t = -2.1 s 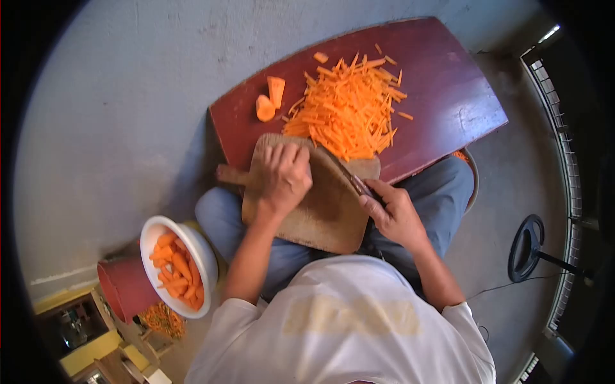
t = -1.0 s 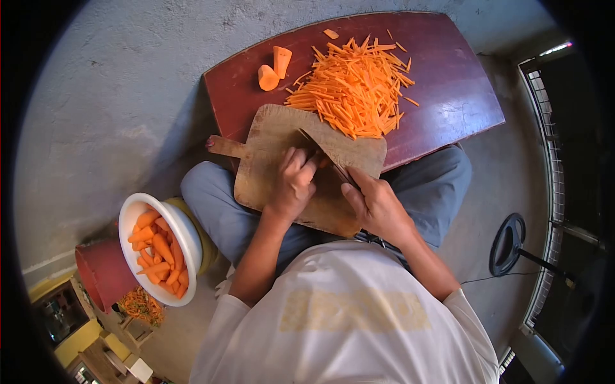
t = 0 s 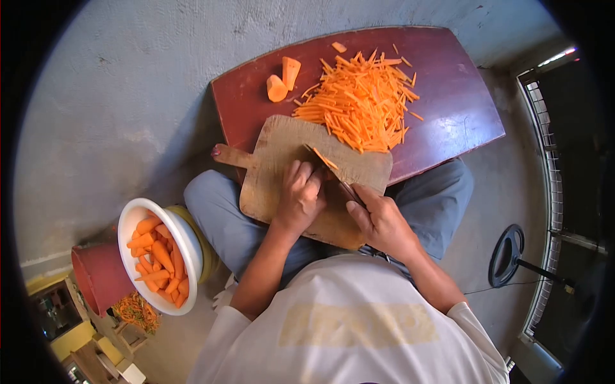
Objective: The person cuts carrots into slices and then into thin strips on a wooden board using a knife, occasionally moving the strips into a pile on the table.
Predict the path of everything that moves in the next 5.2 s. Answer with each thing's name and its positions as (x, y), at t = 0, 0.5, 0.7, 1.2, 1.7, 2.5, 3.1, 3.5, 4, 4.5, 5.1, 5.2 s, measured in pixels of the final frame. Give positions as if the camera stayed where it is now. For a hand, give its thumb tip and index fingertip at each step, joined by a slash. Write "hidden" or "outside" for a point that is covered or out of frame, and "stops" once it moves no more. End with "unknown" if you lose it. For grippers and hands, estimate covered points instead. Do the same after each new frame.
cleaver knife with wooden handle: (336, 175) (337, 177) (336, 179) (334, 171) (333, 177) (346, 183) (364, 137) (382, 152) (378, 163) (385, 160) (385, 166) (384, 168)
bunch of thin carrot slices: (324, 165) (326, 171) (323, 163) (328, 166) (329, 161) (326, 161) (325, 113) hidden hidden hidden hidden hidden
left hand: (319, 191)/(325, 171) (317, 189)/(322, 170) (317, 187)/(322, 168) (315, 181)/(317, 167) (315, 174)/(320, 168) (314, 168)/(315, 161) (327, 125)/(316, 109) (354, 119)/(343, 84) (374, 133)/(359, 89) (353, 130)/(350, 84) (385, 171)/(395, 115) (383, 172)/(394, 118)
right hand: (349, 204)/(353, 197) (352, 207)/(351, 198) (349, 210)/(349, 199) (349, 200)/(349, 187) (347, 202)/(352, 196) (362, 210)/(357, 199) (384, 176)/(382, 156) (396, 185)/(393, 168) (388, 195)/(384, 170) (396, 193)/(394, 173) (386, 199)/(384, 179) (384, 199)/(381, 180)

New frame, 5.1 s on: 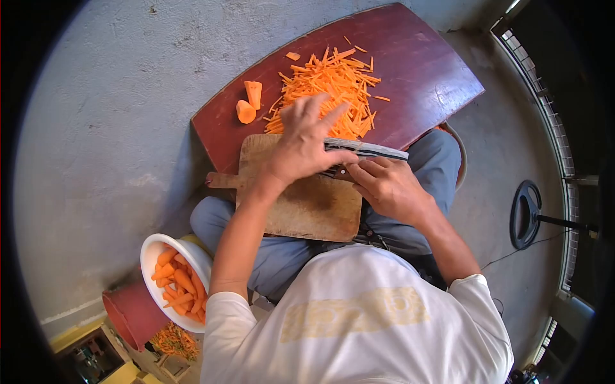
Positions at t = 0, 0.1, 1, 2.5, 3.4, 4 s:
cleaver knife with wooden handle: (350, 156) (349, 158) (319, 166) (352, 113) (306, 173) (310, 178)
small flat carrot slice: (293, 56) (293, 56) (293, 56) (290, 52) (278, 162) (291, 163)
left hand: (352, 161)/(346, 106) (353, 162)/(348, 108) (256, 111)/(255, 95) (296, 55)/(288, 57) (287, 179)/(289, 163) (293, 187)/(296, 168)
right hand: (360, 187)/(351, 168) (357, 187)/(348, 170) (343, 179)/(343, 172) (387, 114)/(368, 120) (325, 194)/(319, 174) (331, 204)/(325, 182)

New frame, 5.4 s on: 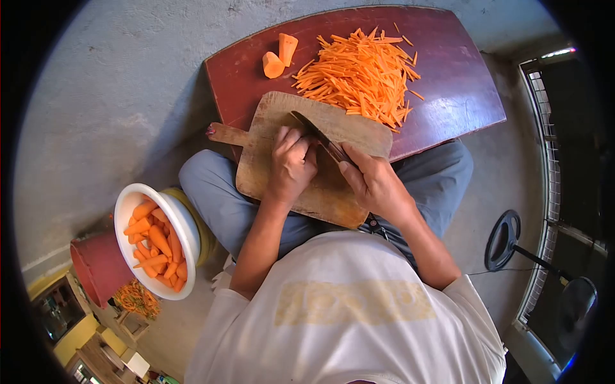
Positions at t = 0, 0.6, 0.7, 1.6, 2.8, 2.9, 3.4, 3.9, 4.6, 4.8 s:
cleaver knife with wooden handle: (323, 138) (336, 145) (330, 150) (358, 142) (349, 148) (358, 153) (377, 137) (366, 142) (353, 160) (351, 161)
long tapered carrot chunk: (287, 48) (287, 48) (287, 48) (287, 46) hidden hidden (295, 146) (295, 146) (315, 142) (312, 143)
small flat carrot slice: (312, 137) (307, 138) (320, 127) hidden hidden hidden hidden hidden hidden hidden
left hand: (309, 148)/(315, 139) (298, 139)/(300, 134) (295, 138)/(295, 134) (293, 47)/(283, 27) (338, 145)/(332, 105) (345, 140)/(347, 101) (352, 114)/(348, 68) (323, 87)/(322, 70) (307, 145)/(306, 129) (304, 150)/(302, 136)
right hand: (343, 169)/(343, 155) (355, 170)/(348, 149) (354, 169)/(348, 151) (376, 170)/(373, 152) (371, 187)/(365, 160) (374, 186)/(368, 161) (393, 169)/(387, 145) (385, 177)/(380, 154) (372, 190)/(367, 168) (368, 191)/(363, 168)

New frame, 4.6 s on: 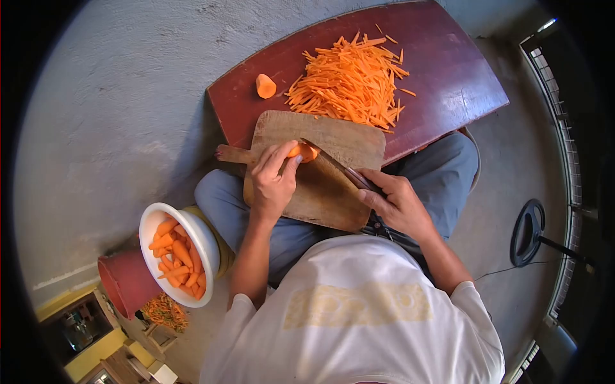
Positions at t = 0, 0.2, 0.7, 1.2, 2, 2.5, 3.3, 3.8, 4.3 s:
cleaver knife with wooden handle: (338, 165) (336, 166) (325, 175) (309, 151) (307, 154) (320, 178) (311, 170) (304, 171) (315, 187)
long tapered carrot chunk: (304, 153) (301, 154) (300, 149) (299, 150) (299, 152) (299, 166) (297, 166) (296, 171) (291, 175)
left hand: (298, 157)/(294, 142) (295, 162)/(291, 149) (290, 159)/(289, 145) (294, 160)/(288, 146) (294, 159)/(289, 150) (291, 171)/(290, 161) (298, 173)/(291, 167) (295, 178)/(290, 173) (282, 185)/(282, 176)
right hand: (359, 192)/(354, 171) (354, 193)/(349, 172) (356, 214)/(347, 180) (328, 176)/(322, 153) (322, 178)/(318, 155) (344, 209)/(336, 183) (327, 192)/(320, 170) (321, 190)/(307, 167) (348, 212)/(336, 188)

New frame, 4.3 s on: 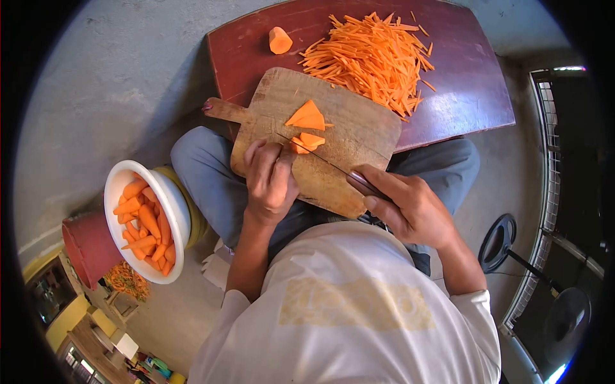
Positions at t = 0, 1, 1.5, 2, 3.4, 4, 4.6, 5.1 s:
cleaver knife with wooden handle: (332, 166) (328, 160) (325, 155) (323, 162) (311, 150) (307, 160) (306, 151) (342, 123)
left hand: (285, 156)/(291, 145) (285, 156)/(294, 145) (287, 155)/(293, 146) (283, 158)/(292, 148) (287, 154)/(291, 151) (285, 156)/(292, 150) (286, 154)/(285, 147) (310, 147)/(301, 110)
right hand: (368, 201)/(356, 171) (365, 196)/(354, 164) (349, 184)/(339, 160) (362, 199)/(351, 166) (336, 175)/(323, 149) (344, 192)/(329, 159) (331, 171)/(318, 143) (368, 143)/(352, 128)

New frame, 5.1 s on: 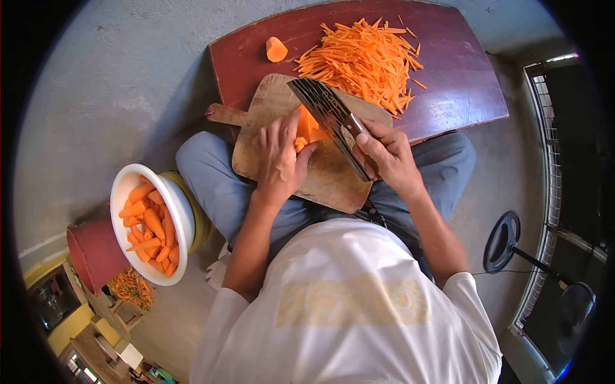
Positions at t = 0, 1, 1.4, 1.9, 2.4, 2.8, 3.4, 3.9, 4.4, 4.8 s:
cleaver knife with wooden handle: (334, 119) (361, 134) (361, 136) (335, 160) (317, 155) (324, 166) (315, 163) (304, 163) (309, 166) (309, 170)
long tapered carrot chunk: (300, 144) (297, 123) (291, 121) (281, 147) (287, 149) (295, 152) (287, 149) (285, 147) (291, 150) (291, 151)
left hand: (307, 145)/(297, 110) (311, 130)/(312, 110) (296, 129)/(290, 99) (285, 159)/(267, 134) (294, 163)/(278, 140) (299, 168)/(301, 155) (293, 171)/(301, 157) (280, 172)/(290, 153) (293, 172)/(301, 157) (289, 172)/(298, 158)
right hand: (359, 136)/(344, 125) (395, 134)/(371, 131) (382, 148)/(368, 137) (356, 185)/(350, 165) (343, 175)/(333, 155) (349, 193)/(341, 168) (342, 197)/(337, 170) (330, 194)/(326, 166) (332, 199)/(331, 175) (338, 206)/(331, 178)

